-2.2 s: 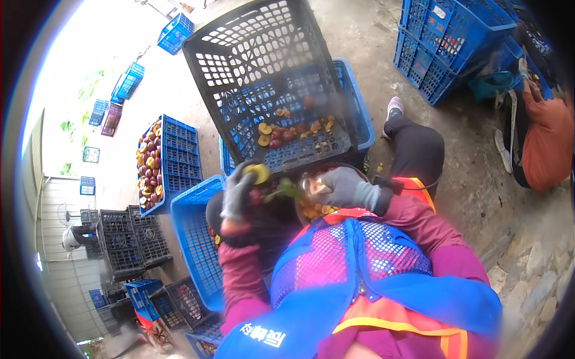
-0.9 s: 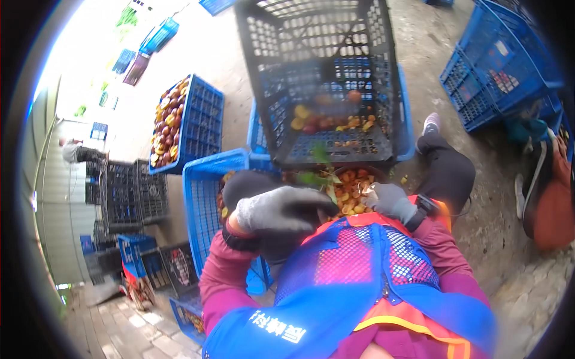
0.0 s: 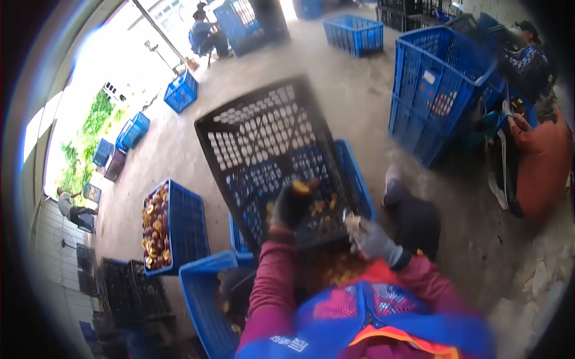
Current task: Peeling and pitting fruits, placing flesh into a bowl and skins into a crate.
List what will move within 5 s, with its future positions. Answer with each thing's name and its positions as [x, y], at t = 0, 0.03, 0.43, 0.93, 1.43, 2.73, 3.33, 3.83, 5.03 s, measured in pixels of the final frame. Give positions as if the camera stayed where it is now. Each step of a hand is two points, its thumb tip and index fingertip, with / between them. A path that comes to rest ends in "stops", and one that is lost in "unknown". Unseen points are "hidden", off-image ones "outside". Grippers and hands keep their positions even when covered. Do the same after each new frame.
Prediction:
pitting tool with red and white handle: [350, 222] [351, 221] [322, 243] [324, 246] [339, 265] [327, 261] [328, 263] [336, 254] [336, 281]
plum half: [300, 188] [303, 189] [308, 232] [317, 238] [318, 245] [320, 251] hidden hidden hidden
pair of plum halves: hidden hidden hidden hidden hidden hidden hidden [304, 187] [324, 268]
left hand: [307, 191]/[313, 185] [304, 192]/[310, 186] [315, 241]/[311, 221] [320, 242]/[317, 224] [320, 246]/[318, 229] [321, 240]/[324, 232] [300, 184]/[299, 183] [306, 184]/[307, 180] [323, 266]/[326, 258]
right hand: [345, 235]/[341, 228] [344, 233]/[340, 226] [319, 249]/[325, 242] [320, 252]/[326, 250] [331, 250]/[333, 272] [328, 266]/[332, 272] [324, 271]/[328, 267] [334, 259]/[335, 248] [330, 273]/[333, 285]

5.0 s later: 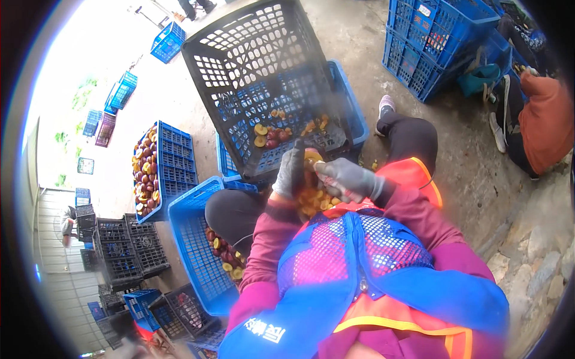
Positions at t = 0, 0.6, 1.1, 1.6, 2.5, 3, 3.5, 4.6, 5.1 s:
pitting tool with red and white handle: [326, 179] [322, 180] [326, 172] [324, 171] [309, 125] [309, 152] [324, 183] [328, 166] [305, 141]
handful of plum halves: [261, 135] [261, 135] [261, 135] [270, 131] [299, 121] [303, 142] hidden hidden hidden
pair of plum halves: hidden hidden hidden hidden [262, 138] [262, 138] hidden [274, 109] [297, 139]
left hand: [310, 152]/[315, 152] [198, 180]/[188, 183] [287, 127]/[281, 127] [273, 114]/[261, 115] [302, 127]/[299, 116] [289, 123]/[303, 124] [272, 123]/[265, 121] [272, 111]/[272, 108] [281, 129]/[303, 126]
right hand: [319, 166]/[322, 184] [330, 189]/[334, 187] [325, 174]/[333, 172] [326, 174]/[331, 171] [306, 129]/[313, 129] [302, 156]/[309, 158] [321, 186]/[332, 184] [321, 172]/[327, 169] [302, 148]/[312, 146]

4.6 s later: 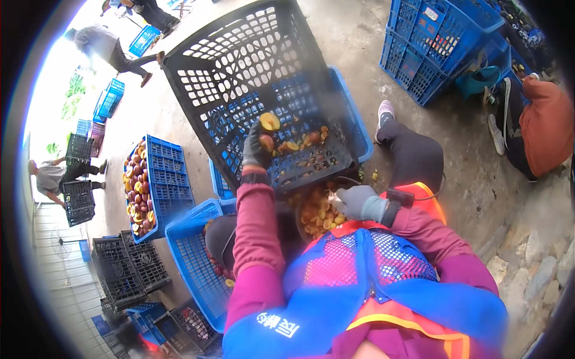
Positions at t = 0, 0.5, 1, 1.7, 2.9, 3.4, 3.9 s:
pitting tool with red and white handle: [334, 198] [313, 186] [325, 207] [334, 213] [319, 166] [323, 185] [330, 180]
pair of plum halves: [268, 129] [302, 181] [320, 188] hidden hidden hidden hidden
plum half: hidden hidden hidden [257, 172] [307, 153] [315, 176] [326, 169]
left hand: [266, 132]/[265, 128] [284, 171]/[309, 164] [314, 181]/[319, 171] [197, 225]/[185, 223] [306, 156]/[306, 143] [306, 160]/[316, 159] [320, 159]/[330, 158]
right hand: [327, 207]/[332, 200] [311, 196]/[320, 188] [325, 203]/[332, 214] [335, 215]/[346, 209] [319, 170]/[324, 167] [320, 189]/[325, 190] [328, 184]/[331, 187]

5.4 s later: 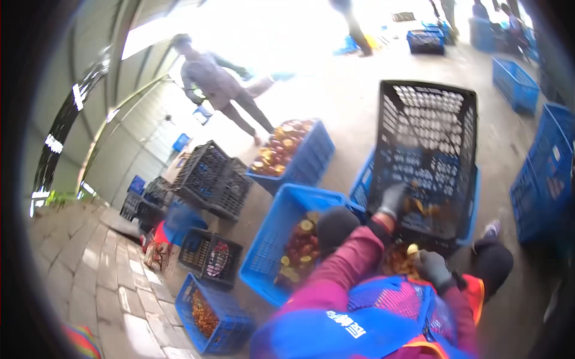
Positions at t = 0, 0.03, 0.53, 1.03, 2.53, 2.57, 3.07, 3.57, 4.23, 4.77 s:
pitting tool with red and white handle: [416, 257] [416, 262] [421, 252] [419, 250] [400, 239] [402, 240] [394, 243] [422, 251] [419, 261] [432, 245]
pair of plum halves: hidden hidden hidden [424, 177] [400, 233] [402, 234] [390, 224] [273, 212] hidden hidden
left hand: [407, 186]/[410, 187] [404, 189]/[405, 186] [422, 197]/[416, 196] [424, 177]/[426, 175] [399, 227]/[405, 225] [397, 226]/[403, 225] [386, 216]/[398, 220] [259, 207]/[275, 205] [305, 254]/[302, 254] [368, 160]/[371, 156]
right hand: [415, 249]/[416, 255] [413, 254]/[416, 258] [419, 259]/[423, 259] [421, 250]/[426, 249] [399, 242]/[401, 247] [399, 242]/[399, 248] [392, 256]/[388, 261] [417, 257]/[418, 257] [415, 265]/[415, 265] [429, 245]/[435, 251]

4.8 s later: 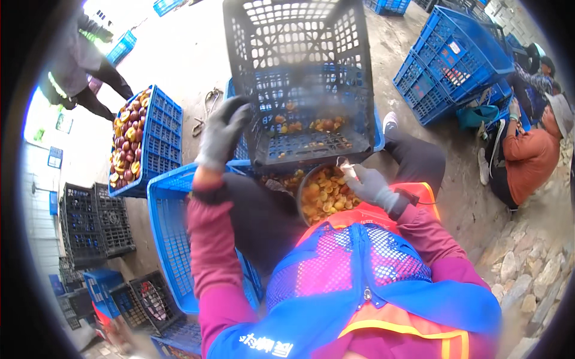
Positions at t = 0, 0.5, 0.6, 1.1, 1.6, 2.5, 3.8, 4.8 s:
black plastic crate: [304, 83] [304, 83] [304, 83] [304, 83] [322, 69] outside [359, 28] [359, 28]
pitting tool with red and white handle: [348, 171] [396, 151] [391, 149] [391, 102] [395, 92] hidden [351, 108] [269, 141]
curved knife with red handle: hidden hidden hidden hidden hidden hidden [325, 132] [318, 153]
whole red plum: hidden hidden hidden hidden hidden hidden [236, 117] [293, 96]
left hand: [248, 109]/[249, 103] [341, 127]/[338, 120] [340, 125]/[337, 120] [258, 72]/[240, 73] [281, 39]/[278, 32] [418, 44]/[428, 29] [220, 110]/[228, 105] [287, 84]/[289, 89]
right hand: [348, 173]/[352, 174] [400, 141]/[395, 142] [396, 140]/[392, 139] [385, 103]/[387, 106] [390, 90]/[391, 98] [349, 63]/[346, 62] [348, 109]/[350, 111] [330, 151]/[329, 149]

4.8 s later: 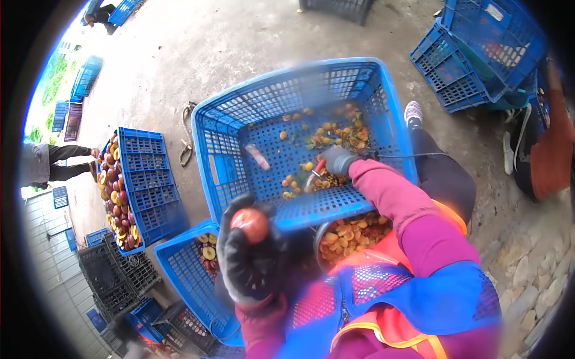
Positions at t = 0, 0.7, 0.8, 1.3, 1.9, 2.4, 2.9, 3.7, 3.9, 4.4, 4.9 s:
curved knife with red handle: [315, 172] [302, 125] [296, 144] [414, 344] [343, 320] [342, 291] [349, 308] [327, 283] [322, 281] [335, 274] [347, 286]
whole red plum: [249, 225] [234, 164] [233, 176] [294, 261] [319, 286] [325, 256] [293, 284] [301, 258] [300, 256] [315, 256] [340, 260]
left hand: [233, 226]/[245, 193] [216, 170]/[228, 155] [216, 184]/[228, 167] [291, 274]/[290, 245] [325, 299]/[322, 266] [332, 264]/[324, 242] [305, 292]/[295, 266] [299, 264]/[307, 246] [287, 262]/[297, 246] [322, 264]/[327, 255] [328, 271]/[335, 249]
right hand: [330, 163]/[328, 160] [302, 136]/[305, 126] [303, 142]/[298, 131] [395, 267]/[391, 254] [344, 286]/[327, 270] [340, 267]/[335, 261] [349, 273]/[346, 266] [330, 267]/[338, 259] [325, 267]/[333, 260] [335, 261]/[338, 253] [331, 274]/[330, 260]

